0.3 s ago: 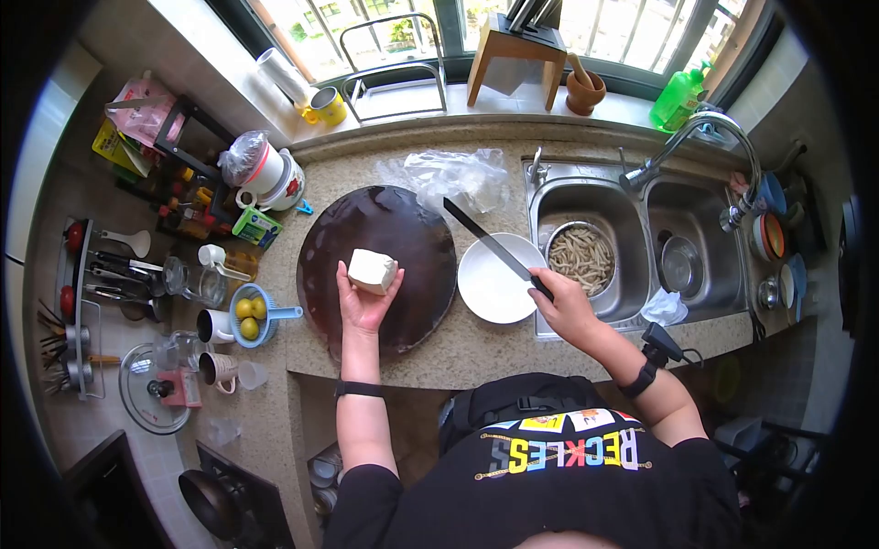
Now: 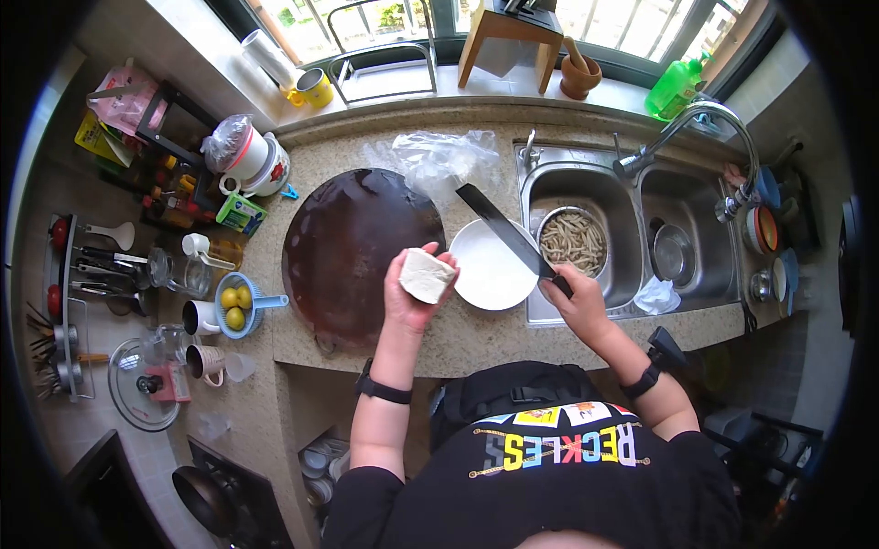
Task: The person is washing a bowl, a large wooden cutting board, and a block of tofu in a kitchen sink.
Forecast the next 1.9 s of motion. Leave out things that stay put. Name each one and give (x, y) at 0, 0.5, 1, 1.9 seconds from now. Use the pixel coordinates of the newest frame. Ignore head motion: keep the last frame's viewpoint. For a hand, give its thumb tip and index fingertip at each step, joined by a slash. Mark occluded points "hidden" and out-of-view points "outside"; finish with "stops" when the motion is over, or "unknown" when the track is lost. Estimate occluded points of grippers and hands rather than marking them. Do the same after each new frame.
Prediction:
white tofu block: (426, 276) (484, 288) (449, 290) (585, 264)
black-handled cleaver: (511, 239) (498, 255) (485, 271) (617, 268)
white bowl: (492, 265) (492, 265) (492, 265) (696, 270)
left hand: (404, 249)/(433, 242) (465, 255)/(502, 247) (430, 259)/(464, 248) (581, 228)/(609, 234)
right hand: (548, 283)/(550, 270) (548, 298)/(538, 273) (532, 267)/(539, 269) (674, 295)/(666, 285)

